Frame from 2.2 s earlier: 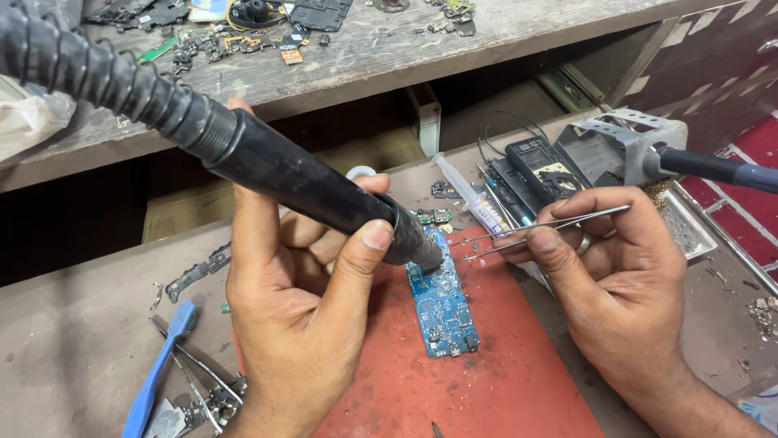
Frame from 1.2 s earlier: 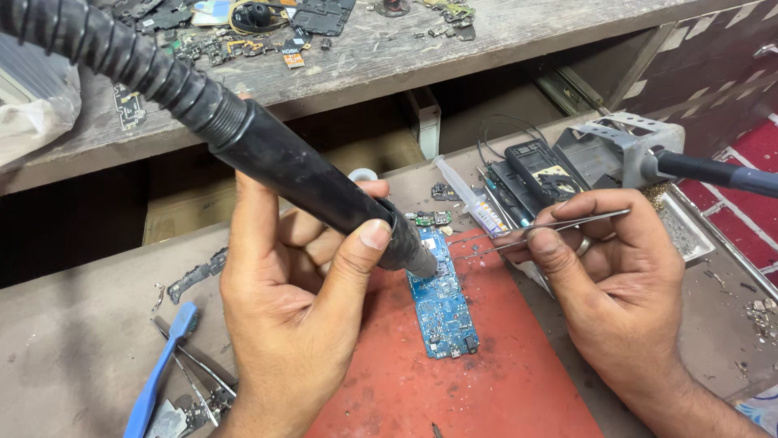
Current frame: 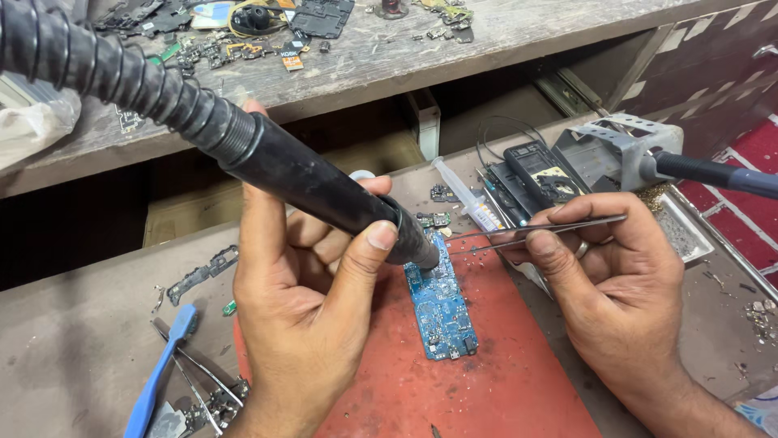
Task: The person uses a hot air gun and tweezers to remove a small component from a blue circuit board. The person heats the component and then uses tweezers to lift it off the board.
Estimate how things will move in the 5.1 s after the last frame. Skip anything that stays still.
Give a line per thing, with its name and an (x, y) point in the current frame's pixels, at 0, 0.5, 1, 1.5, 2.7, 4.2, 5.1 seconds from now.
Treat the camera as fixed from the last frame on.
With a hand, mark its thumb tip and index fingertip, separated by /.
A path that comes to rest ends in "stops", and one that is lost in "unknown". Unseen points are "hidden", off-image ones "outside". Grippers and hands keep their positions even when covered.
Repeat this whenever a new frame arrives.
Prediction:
black hot air gun: (321, 189) (313, 186) (316, 187) (316, 188) (303, 187) (311, 188) (302, 177)
long metal tweezers: (540, 230) (537, 235) (533, 245) stops
left hand: (381, 231)/(247, 128) (376, 235)/(247, 129) (381, 234)/(259, 127) (379, 234)/(260, 127) (369, 229)/(261, 127) (372, 230)/(267, 132) (372, 219)/(255, 120)
right hand: (543, 239)/(556, 213) (542, 243)/(552, 216) (536, 250)/(545, 229) (534, 251)/(545, 231) (532, 251)/(543, 231) (531, 254)/(541, 231) (528, 247)/(535, 225)

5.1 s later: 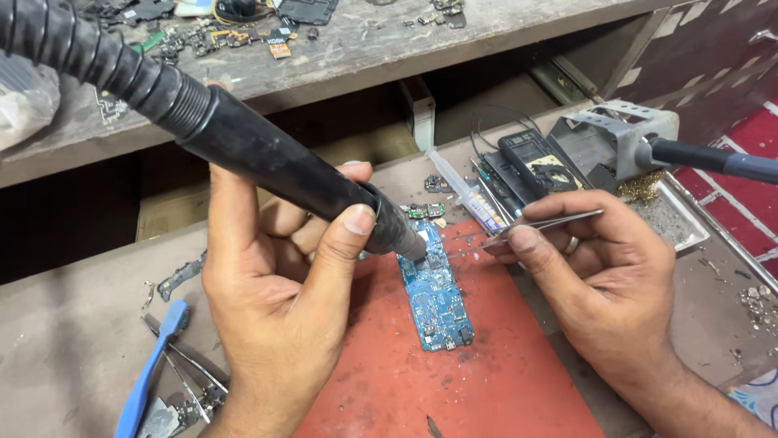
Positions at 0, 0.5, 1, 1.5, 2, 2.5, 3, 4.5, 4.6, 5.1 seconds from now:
left hand: (361, 210)/(237, 108) (370, 213)/(241, 104) (358, 207)/(237, 99) (343, 214)/(236, 125) (324, 197)/(212, 115) (338, 201)/(224, 118) (336, 198)/(223, 117) (338, 203)/(226, 116) (342, 204)/(232, 118) (336, 201)/(222, 113)
right hand: (524, 236)/(530, 214) (529, 234)/(527, 216) (539, 224)/(536, 215) (546, 221)/(565, 204) (546, 222)/(565, 204) (544, 225)/(561, 206) (541, 224)/(557, 209) (539, 227)/(547, 213) stops

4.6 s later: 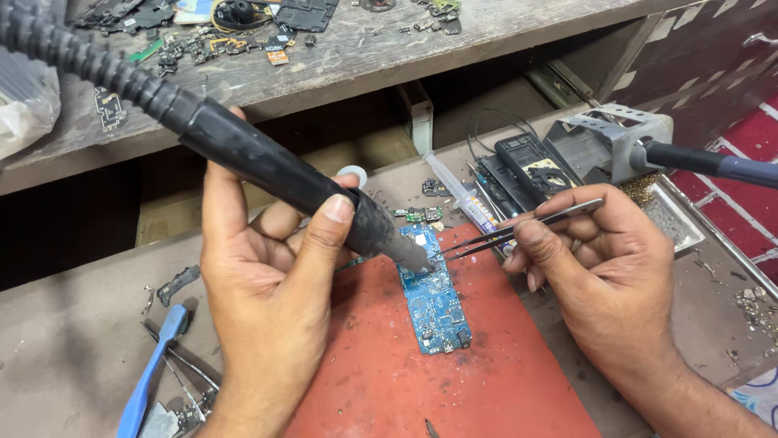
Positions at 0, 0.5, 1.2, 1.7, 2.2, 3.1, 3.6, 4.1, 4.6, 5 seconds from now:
black hot air gun: (289, 179) (278, 172) (282, 174) (280, 170) (272, 172) (285, 179) (288, 178) (277, 172) (286, 177) (293, 178)

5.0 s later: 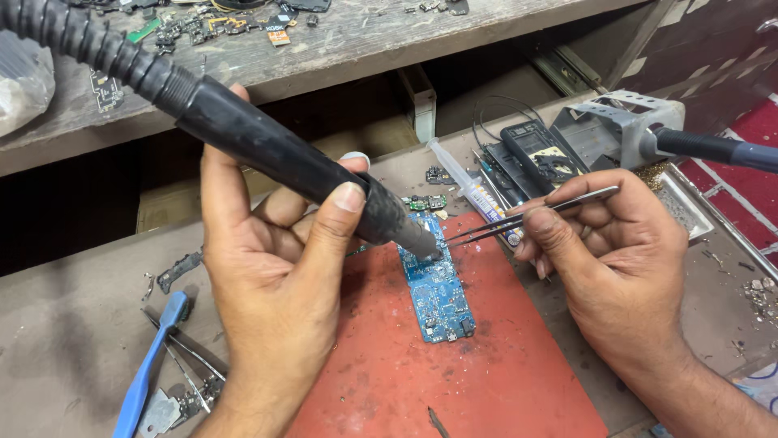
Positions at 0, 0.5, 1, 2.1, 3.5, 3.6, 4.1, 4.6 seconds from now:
left hand: (348, 196)/(233, 109) (352, 203)/(245, 120) (351, 196)/(240, 110) (348, 195)/(232, 110) (349, 194)/(235, 107) (350, 194)/(237, 104) (349, 194)/(233, 106) (352, 199)/(240, 110)

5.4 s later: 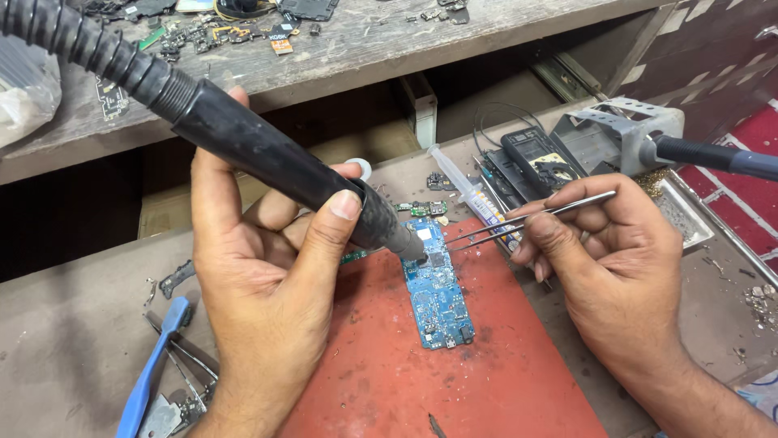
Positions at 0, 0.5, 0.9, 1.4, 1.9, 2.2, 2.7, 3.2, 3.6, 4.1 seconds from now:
left hand: (347, 196)/(227, 97) (348, 202)/(230, 107) stops

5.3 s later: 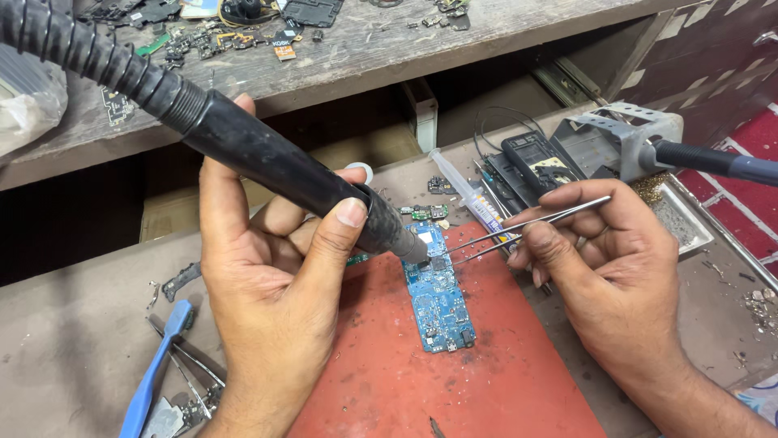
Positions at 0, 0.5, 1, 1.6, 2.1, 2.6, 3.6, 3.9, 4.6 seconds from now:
right hand: (538, 228)/(548, 201) (540, 224)/(546, 193) (536, 225)/(544, 192) (533, 226)/(539, 189) (532, 226)/(537, 187) (532, 226)/(538, 193) (531, 224)/(541, 204) stops

